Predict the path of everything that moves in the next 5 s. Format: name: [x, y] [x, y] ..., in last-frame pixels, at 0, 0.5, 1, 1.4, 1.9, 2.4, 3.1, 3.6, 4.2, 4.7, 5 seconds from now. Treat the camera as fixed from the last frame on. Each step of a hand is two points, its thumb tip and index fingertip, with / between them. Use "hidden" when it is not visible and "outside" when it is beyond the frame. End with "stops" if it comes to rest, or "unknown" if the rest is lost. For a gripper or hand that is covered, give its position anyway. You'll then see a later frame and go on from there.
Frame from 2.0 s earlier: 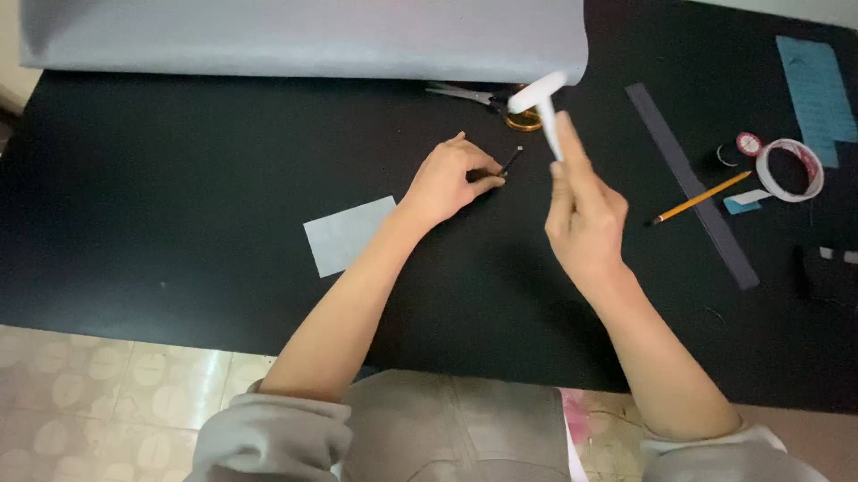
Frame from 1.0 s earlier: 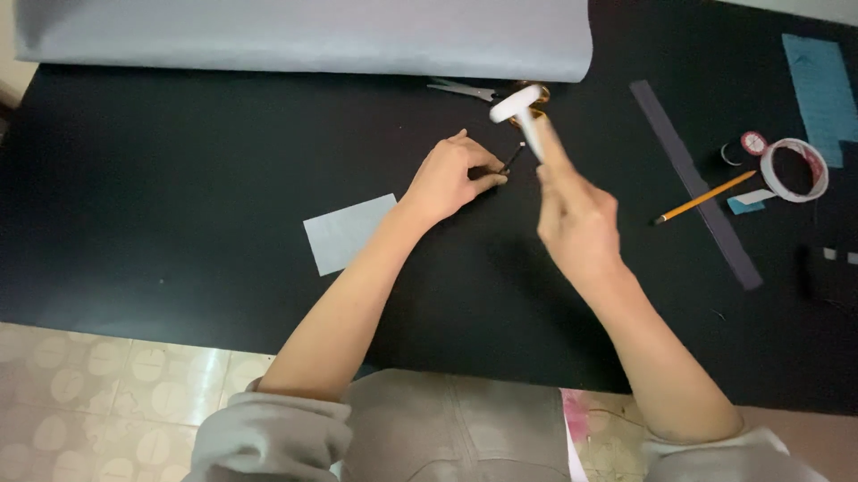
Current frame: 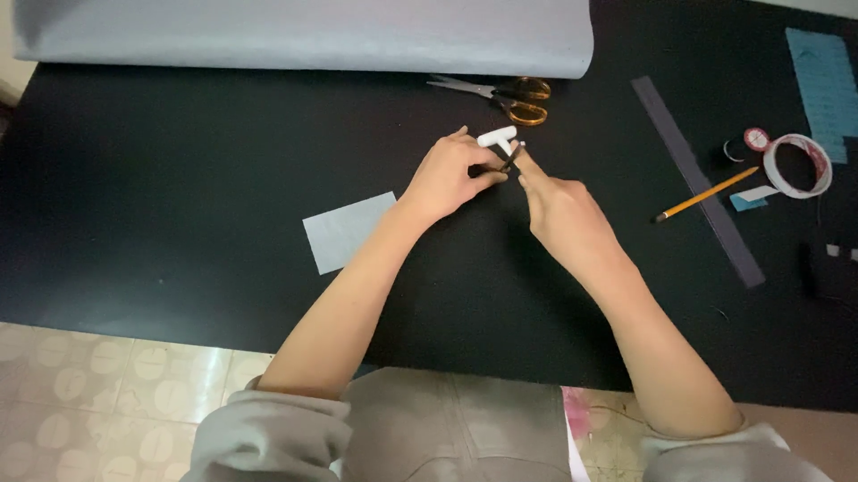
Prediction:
small white mallet: [503, 145] [514, 132] [519, 175] [513, 180] [550, 151] [567, 144] [599, 152] [536, 191] [493, 164] [486, 172] [487, 172]
thin metal punch tool: [513, 157] [513, 158] [524, 184] [526, 183] [528, 180] [531, 180] [551, 184] [551, 189] [517, 153] stops
left hand: [507, 178]/[506, 168] [509, 180]/[508, 169] [518, 197]/[513, 182] [503, 175]/[523, 165] [512, 189]/[521, 172] [512, 191]/[519, 167] [510, 189]/[518, 172] [509, 188]/[517, 174] [507, 177]/[516, 163] [508, 179]/[515, 177] [507, 181]/[512, 178]
right hand: [524, 186]/[513, 151] [537, 177]/[531, 125] [525, 178]/[525, 170] [529, 183]/[523, 183] [548, 161]/[542, 172] [553, 144]/[544, 171] [571, 178]/[566, 183] [542, 191]/[546, 182] [513, 169]/[518, 159] [509, 177]/[512, 167] [504, 172]/[528, 172]

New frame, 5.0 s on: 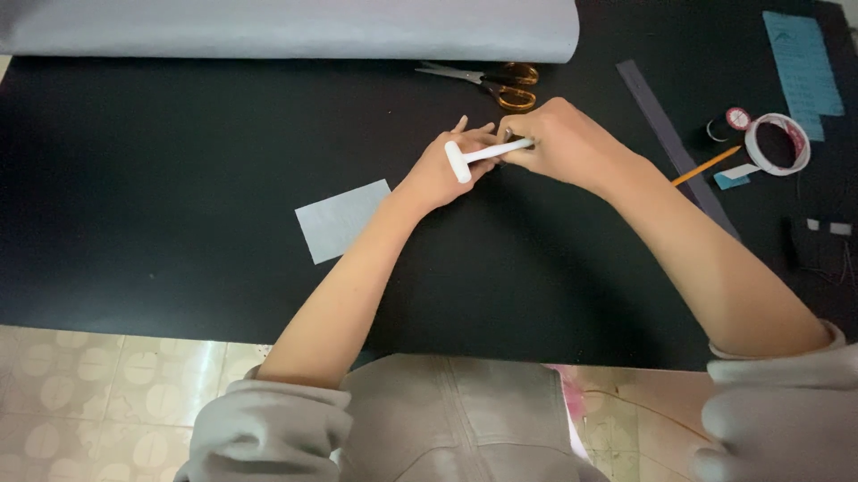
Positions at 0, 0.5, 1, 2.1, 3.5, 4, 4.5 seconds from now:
small white mallet: [479, 155] [483, 151] [486, 145] [493, 139] [492, 111] [518, 93] [517, 96]
right hand: [495, 155]/[518, 154] [502, 157]/[507, 151] [502, 150]/[514, 154] [508, 149]/[516, 160] [517, 148]/[503, 124] [535, 142]/[521, 116] [538, 146]/[525, 103]

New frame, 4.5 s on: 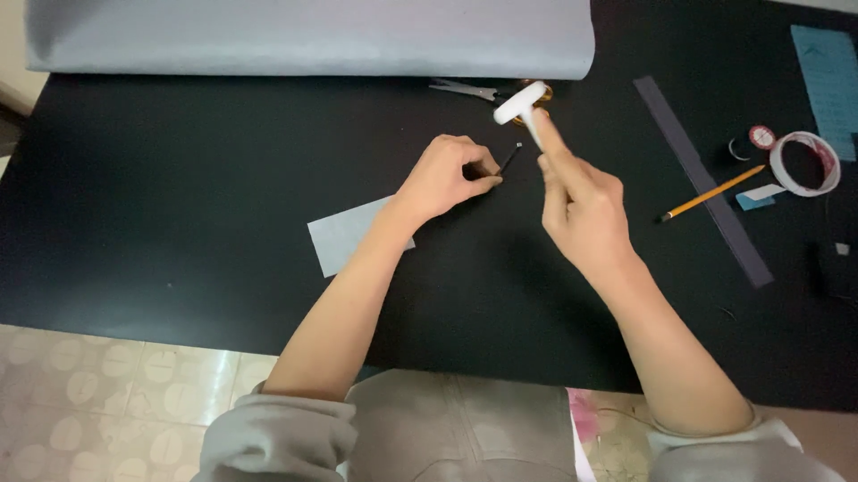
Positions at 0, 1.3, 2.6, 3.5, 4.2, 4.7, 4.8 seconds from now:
small white mallet: [528, 116] [559, 95] [512, 125] [536, 107] [523, 119] [538, 112] [580, 105]
right hand: [549, 167]/[536, 124] [572, 158]/[569, 111] [534, 172]/[517, 131] [555, 168]/[548, 119] [546, 171]/[537, 126] [552, 168]/[561, 113] [587, 148]/[570, 122]

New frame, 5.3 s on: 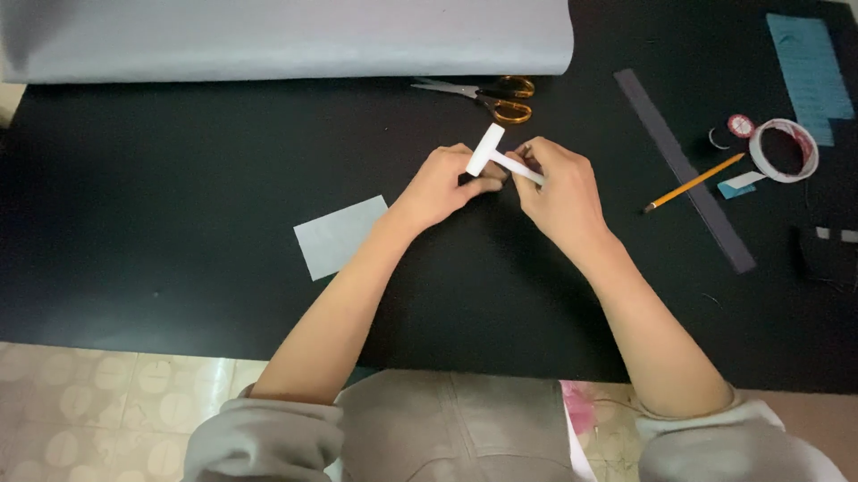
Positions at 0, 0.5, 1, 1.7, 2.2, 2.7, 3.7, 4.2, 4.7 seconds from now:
small white mallet: [501, 159] [496, 175] [547, 161] [475, 180] [466, 185] [475, 180] [484, 172] [520, 121] [528, 116]
thin metal punch tool: [509, 170] [503, 182] [525, 181] [500, 160] hidden hidden [508, 177] [513, 156] [500, 149]
right hand: [510, 157]/[511, 161] [510, 173]/[510, 175] [534, 172]/[547, 172] [508, 178]/[513, 171] [500, 180]/[509, 173] [506, 177]/[515, 174] [509, 179]/[515, 176] [531, 139]/[532, 118] [545, 157]/[535, 116]

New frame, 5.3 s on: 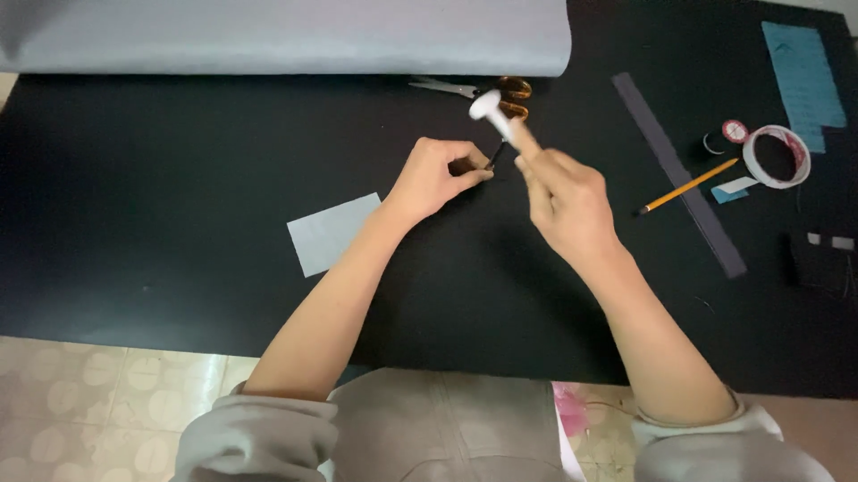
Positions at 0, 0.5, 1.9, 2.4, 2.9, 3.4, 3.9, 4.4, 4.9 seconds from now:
small white mallet: [496, 118] [491, 116] [523, 137] [501, 156] [480, 174] [556, 115] [509, 153] [527, 132] [504, 158]
thin metal punch tool: [497, 154] [496, 155] [499, 163] [505, 166] [511, 169] [517, 172] [505, 172] [511, 172] hidden
right hand: [525, 164]/[513, 135] [515, 167]/[502, 132] [502, 160]/[526, 125] [511, 176]/[510, 177] [508, 180]/[499, 180] [530, 136]/[529, 156] [519, 169]/[514, 170] [522, 154]/[520, 155] [520, 168]/[510, 168]

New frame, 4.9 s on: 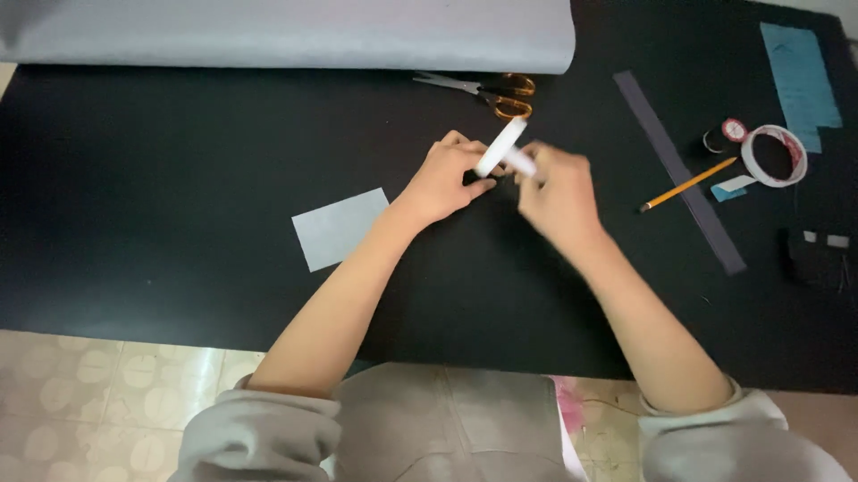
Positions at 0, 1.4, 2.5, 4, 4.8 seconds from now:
small white mallet: [509, 154] [510, 200] [464, 170] [490, 154] [541, 84]
thin metal punch tool: hidden [526, 186] hidden [516, 149] [506, 139]
left hand: [498, 184]/[498, 179] [496, 182]/[507, 172] [493, 170]/[494, 179] [489, 168]/[499, 171] [497, 168]/[497, 158]
right hand: [525, 164]/[515, 164] [519, 187]/[522, 180] [496, 170]/[515, 172] [501, 156]/[525, 175] [553, 115]/[545, 122]

